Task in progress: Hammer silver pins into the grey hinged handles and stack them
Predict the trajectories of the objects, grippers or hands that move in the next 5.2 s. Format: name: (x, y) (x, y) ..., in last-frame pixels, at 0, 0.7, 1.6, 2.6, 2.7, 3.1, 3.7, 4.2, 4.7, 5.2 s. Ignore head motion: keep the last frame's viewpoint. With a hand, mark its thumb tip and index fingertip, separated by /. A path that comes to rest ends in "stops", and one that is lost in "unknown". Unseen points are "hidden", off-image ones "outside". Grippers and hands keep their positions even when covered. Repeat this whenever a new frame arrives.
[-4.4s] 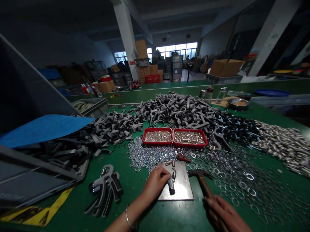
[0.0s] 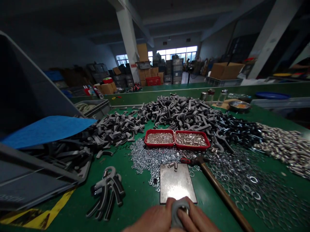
wooden-handled claw hammer: (216, 186) hidden hidden (209, 174) (209, 174) (201, 177) (193, 184) (201, 185) (209, 186) (217, 187)
red-handled screwdriver: (186, 161) (186, 161) (186, 161) (186, 161) (186, 161) (186, 161) (186, 161) (186, 161) (195, 159) (186, 168)
grey hooked handle: (177, 214) (167, 180) (167, 180) (174, 175) (173, 174) (173, 176) (172, 176) (180, 184) stops
left hand: (181, 228)/(177, 208) (182, 138)/(182, 138) (178, 149)/(179, 150) (172, 178)/(172, 181) (173, 180)/(173, 183) (174, 182)/(174, 184) (172, 191)/(167, 167) (167, 183)/(169, 176) (172, 189)/(172, 177) (172, 189)/(171, 176)
right hand: (179, 213)/(176, 212) (183, 136)/(182, 137) (183, 158)/(183, 161) (208, 177)/(211, 176) (211, 179)/(215, 181) (207, 188)/(198, 171) (201, 194)/(186, 179) (197, 165)/(192, 162) (191, 158)/(192, 160) (182, 167)/(182, 170)

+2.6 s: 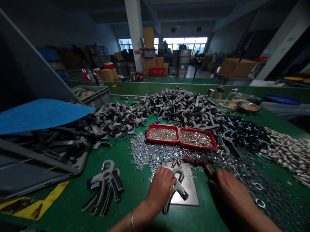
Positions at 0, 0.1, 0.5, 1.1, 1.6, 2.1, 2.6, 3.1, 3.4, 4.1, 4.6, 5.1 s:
wooden-handled claw hammer: (211, 175) (211, 176) (206, 180) (197, 187) (205, 189) (213, 190) (220, 191) stops
red-handled screwdriver: (189, 160) (189, 160) (189, 160) (189, 160) (189, 160) (201, 161) (190, 169) (183, 162) (190, 155) (187, 155) stops
grey hooked handle: (176, 175) (175, 174) (174, 176) (173, 176) (181, 185) (182, 185) (182, 186) (182, 187) (182, 185) stops
left hand: (174, 178)/(173, 181) (176, 181)/(175, 184) (176, 183)/(175, 185) (173, 191)/(171, 167) (169, 183)/(171, 176) (174, 189)/(174, 177) (174, 189)/(173, 176) (173, 192)/(173, 177) (174, 197)/(173, 179) (159, 133)/(158, 133) (169, 156)/(169, 159) (174, 179)/(173, 182)
right hand: (212, 179)/(214, 179) (215, 182)/(218, 184) (213, 194)/(204, 174) (205, 200)/(191, 182) (201, 167)/(195, 163) (198, 160)/(197, 162) (187, 168)/(186, 171) (181, 165)/(180, 169) (187, 155)/(187, 164) (167, 135)/(169, 135) (178, 136)/(179, 138) (186, 180)/(187, 185)

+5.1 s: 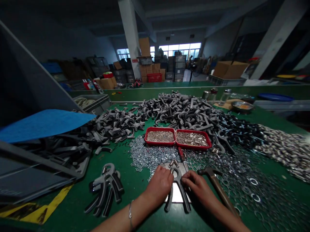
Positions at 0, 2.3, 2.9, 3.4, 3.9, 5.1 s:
wooden-handled claw hammer: (218, 189) (201, 181) (199, 184) (202, 185) (202, 186) (200, 177)
left hand: (172, 178)/(172, 181) (159, 140)/(159, 140) (170, 167)/(172, 170) (170, 165)/(171, 170) (173, 167)/(175, 172) (172, 171)/(174, 166)
right hand: (183, 178)/(184, 183) (196, 200)/(192, 198) (198, 189)/(197, 197) (199, 187)/(199, 192) (199, 188)/(200, 196) (201, 186)/(200, 190)

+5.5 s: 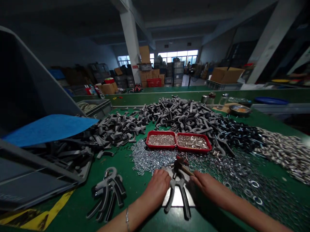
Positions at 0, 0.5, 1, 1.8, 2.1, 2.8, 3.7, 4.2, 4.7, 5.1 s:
wooden-handled claw hammer: (191, 174) (194, 190) (221, 188) (222, 195) stops
grey handle with spring: (172, 191) (173, 191) (108, 190) hidden hidden hidden hidden hidden hidden hidden
grey hooked handle: (182, 188) (183, 188) (118, 177) hidden hidden hidden hidden hidden hidden hidden
short grey handle: hidden hidden hidden hidden hidden hidden (103, 152) (112, 151) (119, 150) (181, 214)
silver coil spring: hidden hidden hidden hidden (216, 150) (175, 200) hidden hidden (184, 192) (183, 180)
left hand: (170, 181)/(171, 182) (170, 180)/(171, 181) (105, 181)/(108, 177) (151, 188)/(157, 186) (144, 187)/(150, 184) (174, 198)/(174, 195) (172, 212)/(180, 209) (115, 144)/(111, 144) (122, 150)/(119, 143) (193, 225)/(189, 201)
right hand: (191, 177)/(193, 184) (196, 194)/(198, 201) (218, 183)/(217, 184) (216, 156)/(212, 154) (218, 155)/(219, 155) (179, 197)/(178, 202) unknown

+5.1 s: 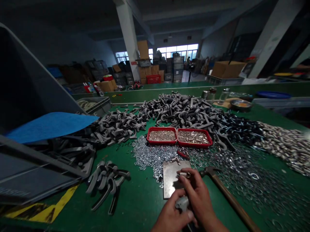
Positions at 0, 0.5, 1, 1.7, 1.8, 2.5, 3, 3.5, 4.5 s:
short grey handle: (183, 205) (176, 194) (192, 215) (178, 197) (179, 199) (176, 210) (164, 183) (172, 190) (179, 199)
silver coil spring: (184, 174) (192, 188) (195, 197) (194, 191) (193, 192) (176, 191) (159, 176) (167, 184) (170, 188)
left hand: (194, 215)/(190, 194) (181, 195)/(177, 184) (198, 230)/(194, 210) (186, 199)/(181, 189) (187, 200)/(182, 191) (178, 195)/(180, 205) (166, 175)/(167, 181) (172, 182)/(175, 185) (176, 186)/(181, 190)
right hand: (183, 175)/(183, 171) (190, 189)/(188, 184) (194, 198)/(191, 197) (192, 192)/(190, 190) (190, 193)/(188, 189) (202, 181)/(198, 180) (197, 173)/(195, 172) (180, 182)/(178, 193) (183, 200)/(185, 201)

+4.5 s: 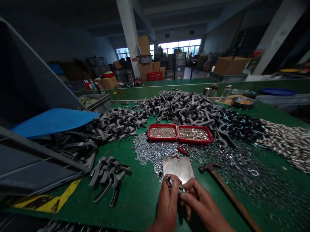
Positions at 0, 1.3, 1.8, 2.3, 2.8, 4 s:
short grey handle: (178, 191) hidden (178, 178) (163, 189) (168, 195) (172, 201)
silver coil spring: (170, 182) hidden (170, 166) (156, 176) (160, 178) (168, 183)
screw with black knob: hidden hidden (233, 150) (191, 166) (183, 191) (179, 196)
right hand: (182, 193)/(184, 195) (249, 141)/(250, 139) (233, 152)/(232, 148) (191, 170)/(191, 168) (187, 196)/(186, 190) (181, 188)/(177, 195)

